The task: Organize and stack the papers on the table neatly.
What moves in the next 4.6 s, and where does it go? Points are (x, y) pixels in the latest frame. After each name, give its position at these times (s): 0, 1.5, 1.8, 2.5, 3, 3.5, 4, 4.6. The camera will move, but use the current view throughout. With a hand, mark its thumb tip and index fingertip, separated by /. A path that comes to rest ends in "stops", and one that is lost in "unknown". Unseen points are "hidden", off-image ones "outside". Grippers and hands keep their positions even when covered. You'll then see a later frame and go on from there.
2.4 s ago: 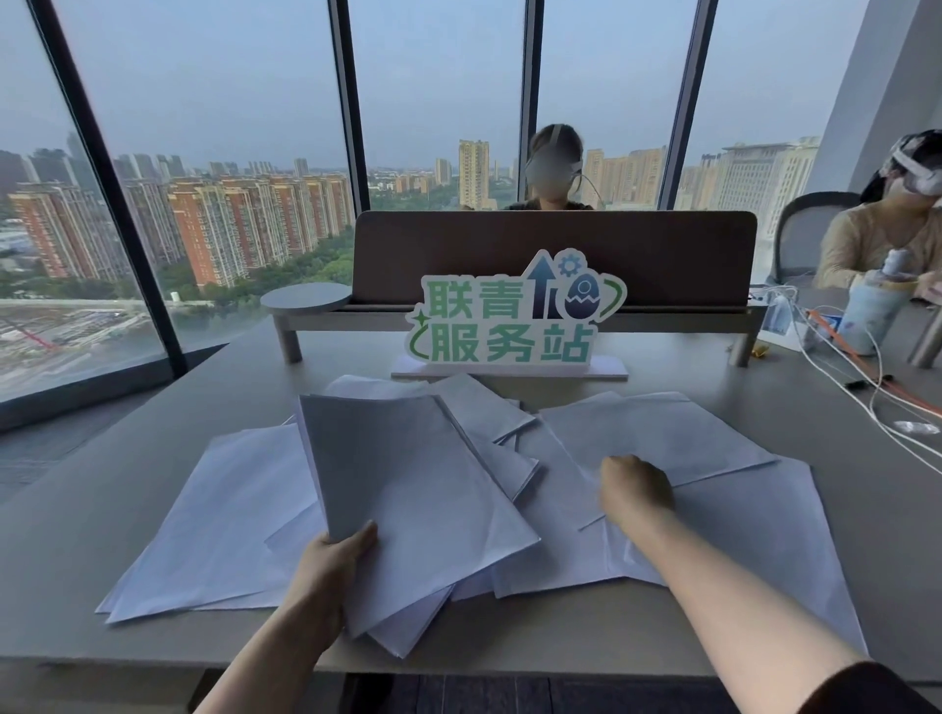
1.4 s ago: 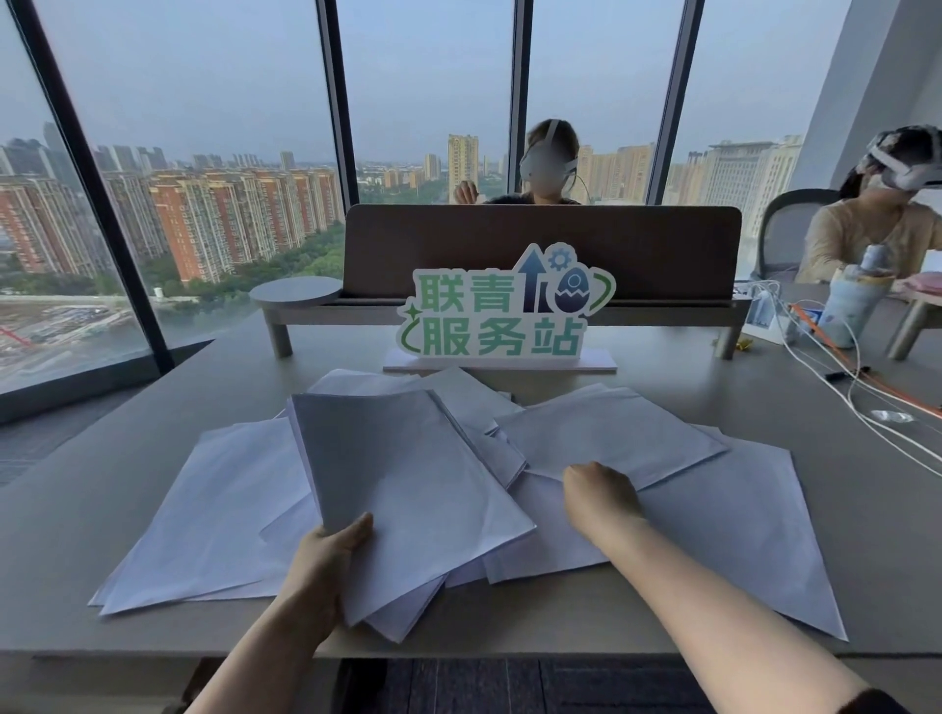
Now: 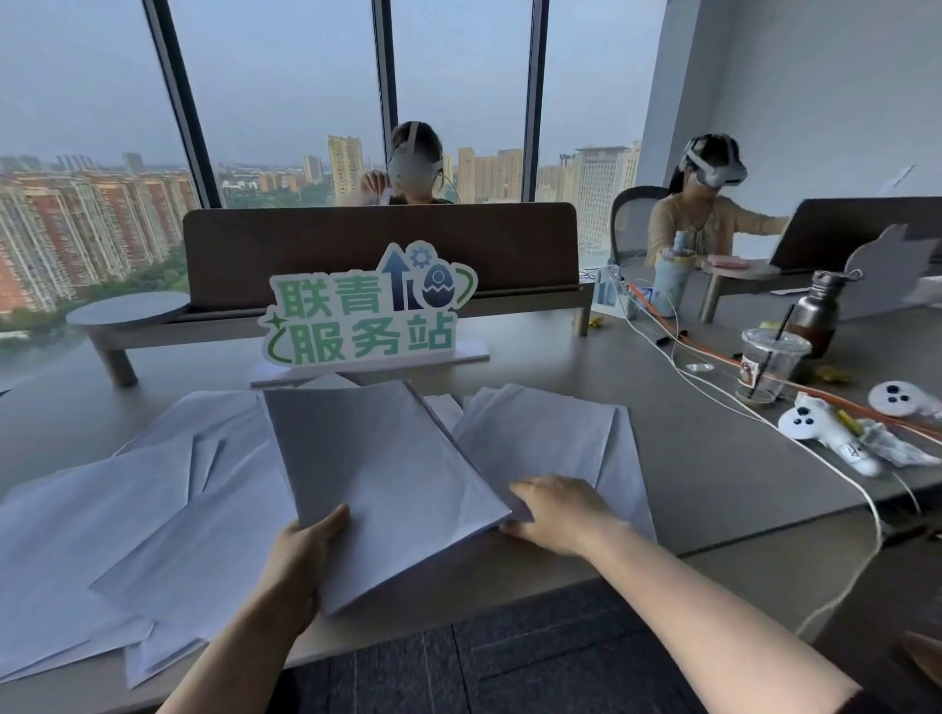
stack of white paper: (380, 483) (341, 557) (338, 580) (342, 508) (342, 506) (346, 474) (341, 423) (419, 419)
thin bunch of white sheets: (530, 439) (327, 471) (318, 498) hidden hidden hidden hidden hidden
left hand: (354, 510)/(352, 512) (237, 498)/(264, 526) (271, 513)/(286, 532) (287, 541)/(288, 552) (291, 541)/(289, 546) (300, 534)/(287, 512) (300, 505)/(292, 501) (397, 477)/(390, 468)
right hand: (500, 523)/(520, 504) (398, 494)/(361, 480) (385, 531)/(338, 529) (441, 473)/(444, 448) (433, 477)/(424, 483) (411, 446)/(438, 436) (400, 454)/(402, 429) (498, 435)/(503, 431)

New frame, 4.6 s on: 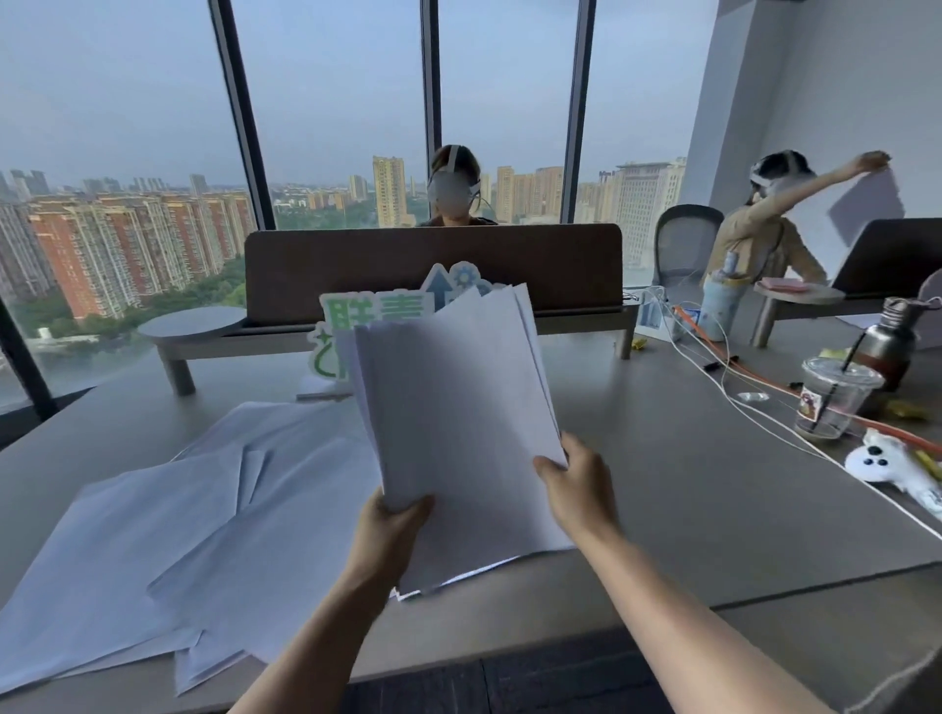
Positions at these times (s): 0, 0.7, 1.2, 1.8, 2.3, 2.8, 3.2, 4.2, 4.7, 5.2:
stack of white paper: (459, 439) (639, 472) (649, 493) (643, 506) (671, 491) stops
sheaf of white paper: (280, 552) (280, 552) (280, 552) (280, 552) (280, 552) (280, 552) (325, 542) (357, 516) (322, 499) (174, 517)
left hand: (439, 500)/(432, 490) (624, 514)/(616, 499) (645, 523)/(634, 516) (641, 536)/(625, 550) (524, 515)/(520, 530) (381, 522)/(371, 508) (325, 551)/(309, 520) (302, 542)/(294, 520) (225, 517)/(214, 515) (50, 592)/(46, 584)
right hand: (542, 462)/(546, 457) (733, 488)/(723, 481) (743, 502)/(740, 500) (737, 500)/(756, 473) (576, 493)/(580, 475) (449, 503)/(459, 478) (415, 490)/(420, 488) (404, 474)/(407, 482) (364, 428)/(360, 442) (278, 487)/(259, 500)

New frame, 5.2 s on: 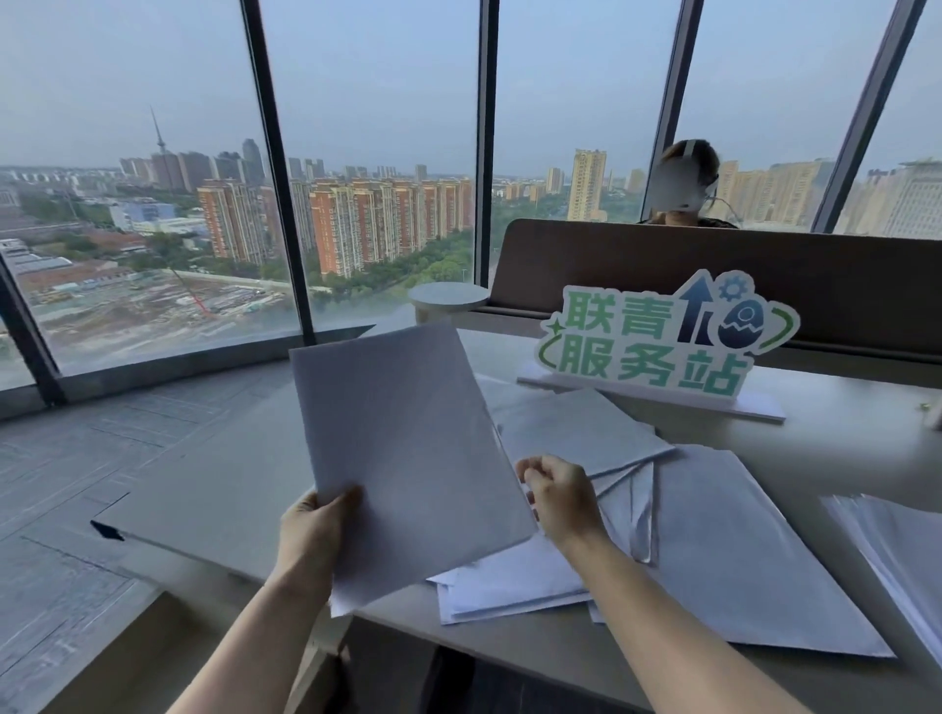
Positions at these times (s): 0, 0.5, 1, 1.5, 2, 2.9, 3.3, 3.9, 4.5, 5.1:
sheaf of white paper: (409, 456) (348, 481) (334, 483) (333, 480) (350, 501) (370, 522) (377, 496) (380, 508) (367, 560) (371, 524)
thin bunch of white sheets: (382, 481) (382, 481) (439, 464) (445, 452) (460, 383) (367, 522) hidden hidden hidden hidden
thin bunch of white sheets: (574, 431) (574, 431) (574, 431) (574, 431) (574, 431) (574, 431) (574, 431) (566, 428) (390, 473) (369, 504)
left hand: (361, 495)/(358, 488) (290, 515)/(290, 506) (274, 520)/(273, 510) (270, 521)/(269, 511) (280, 547)/(285, 529) (290, 564)/(303, 533) (310, 534)/(321, 505) (307, 541)/(320, 514) (273, 514)/(297, 517) (298, 564)/(310, 538)
right hand: (532, 469)/(513, 475) (414, 574)/(424, 507) (428, 563)/(435, 551) (480, 492)/(463, 495) (509, 433)/(496, 446) (481, 549)/(434, 520) (492, 499)/(516, 467) (537, 463)/(524, 459) (448, 521)/(405, 507) (398, 584)/(387, 552)

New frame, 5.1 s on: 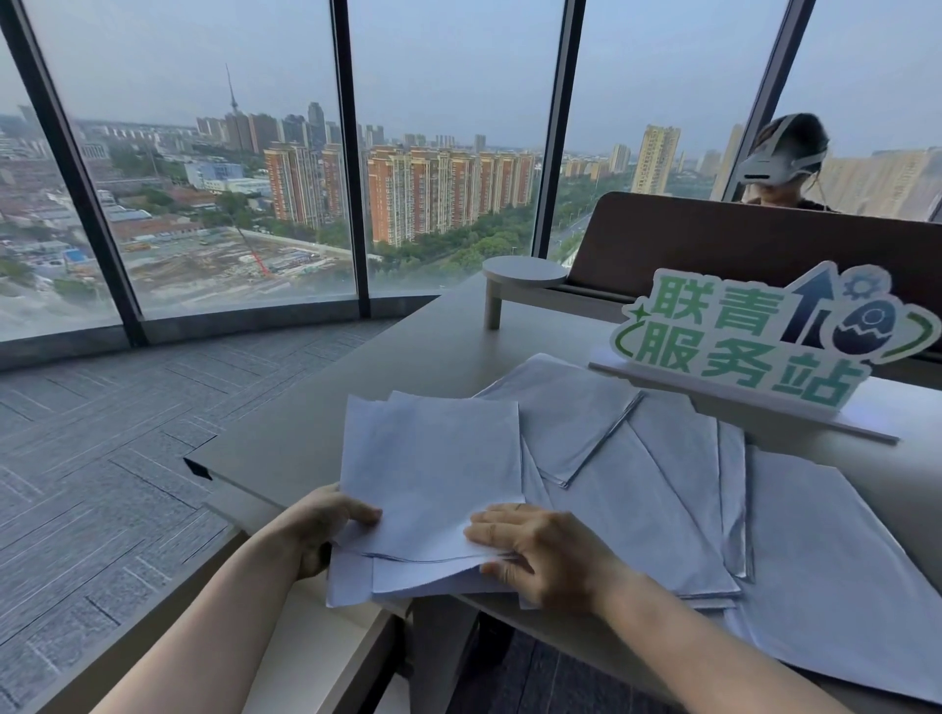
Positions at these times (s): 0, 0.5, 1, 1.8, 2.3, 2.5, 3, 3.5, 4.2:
sheaf of white paper: (434, 493) (426, 463) (413, 455) (421, 470) (412, 489) (409, 487) (453, 387) (448, 386) (409, 407)
thin bunch of white sheets: (567, 412) (567, 412) (550, 401) (506, 350) (406, 473) hidden hidden hidden hidden
left hand: (376, 525)/(388, 501) (365, 510)/(370, 478) (362, 501)/(362, 475) (357, 517)/(362, 487) (340, 468)/(367, 489) (366, 526)/(371, 496) (401, 457)/(391, 441) (411, 479)/(412, 481) (392, 484)/(388, 486)
right hand: (481, 561)/(465, 527) (542, 472)/(544, 445) (549, 475)/(546, 458) (563, 415)/(554, 400) (512, 522)/(473, 511) (478, 553)/(465, 519) (531, 399)/(534, 407) (516, 449)/(515, 434) (615, 515)/(673, 495)

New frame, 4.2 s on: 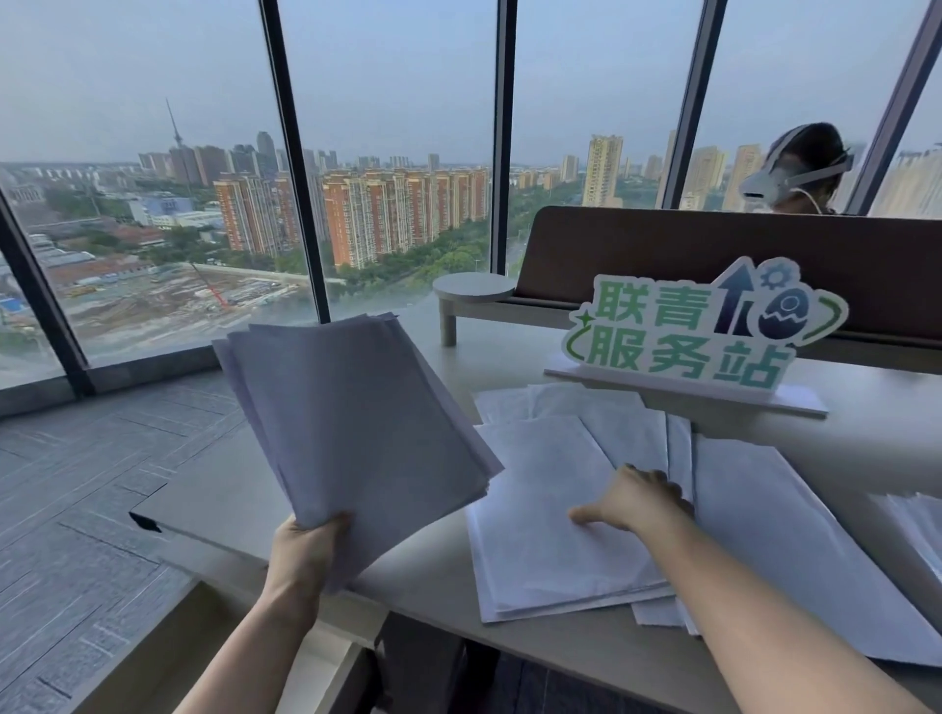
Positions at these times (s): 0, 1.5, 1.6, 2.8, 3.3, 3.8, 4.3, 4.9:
sheaf of white paper: (361, 434) (422, 435) (422, 434) (412, 424) (517, 450) (538, 437) (545, 422) (533, 422)
bunch of white sheets: (567, 508) (594, 481) (593, 476) (656, 380) (587, 471) (624, 448) hidden hidden
left hand: (350, 514)/(345, 516) (417, 505)/(415, 502) (416, 505)/(414, 502) (430, 505)/(427, 504) (474, 480)/(488, 501) (509, 480)/(503, 475) (502, 477)/(491, 467) (513, 497)/(512, 499)
right hand: (571, 517)/(626, 491) (647, 490)/(649, 480) (650, 485)/(640, 476) (712, 381)/(744, 398) (631, 445)/(626, 435) (656, 438)/(655, 427) (652, 443)/(665, 409) (625, 483)/(617, 465)

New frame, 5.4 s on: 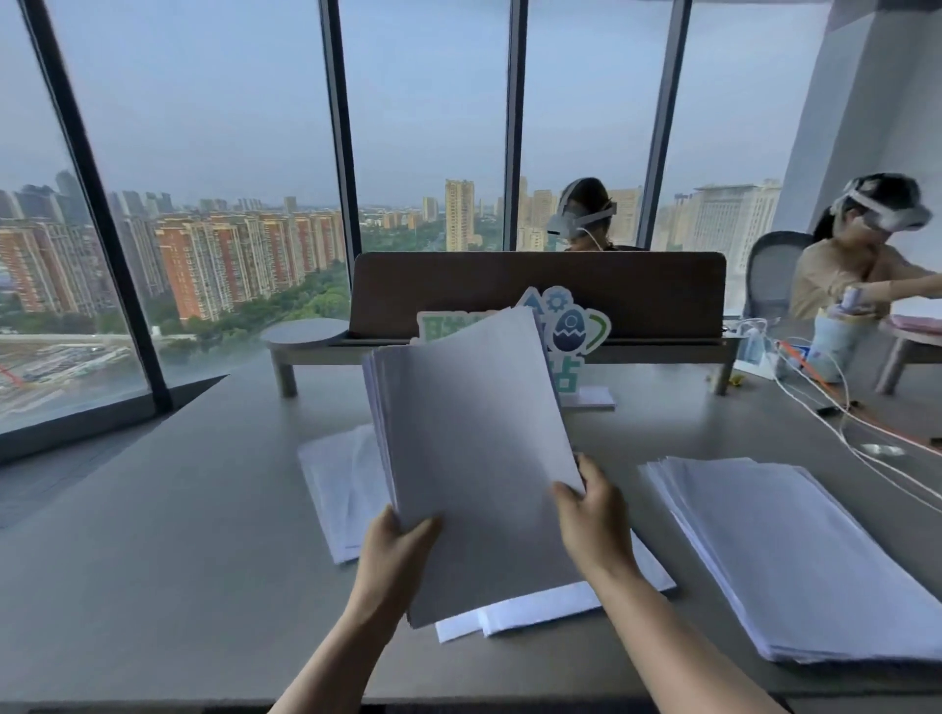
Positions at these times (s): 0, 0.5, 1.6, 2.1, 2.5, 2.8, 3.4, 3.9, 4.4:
sheaf of white paper: (474, 464) (689, 496) (770, 561) (789, 552) stops
bunch of white sheets: (567, 596) (567, 596) (567, 596) (567, 596) (567, 596) (567, 596) (533, 538) (539, 506) (563, 410)
left hand: (441, 522)/(441, 510) (640, 546)/(641, 547) (744, 582)/(733, 594) (634, 555)/(642, 562) (507, 543)/(514, 538) (470, 574)/(458, 551) (453, 576)/(459, 552) (451, 572)/(449, 544) (459, 526)/(454, 507)
right hand: (560, 491)/(547, 470) (793, 521)/(778, 508) (878, 571)/(876, 548) (702, 525)/(700, 505) (595, 542)/(613, 507) (564, 547)/(599, 516) (568, 551)/(582, 539) (595, 520)/(595, 519) (622, 429)/(639, 455)

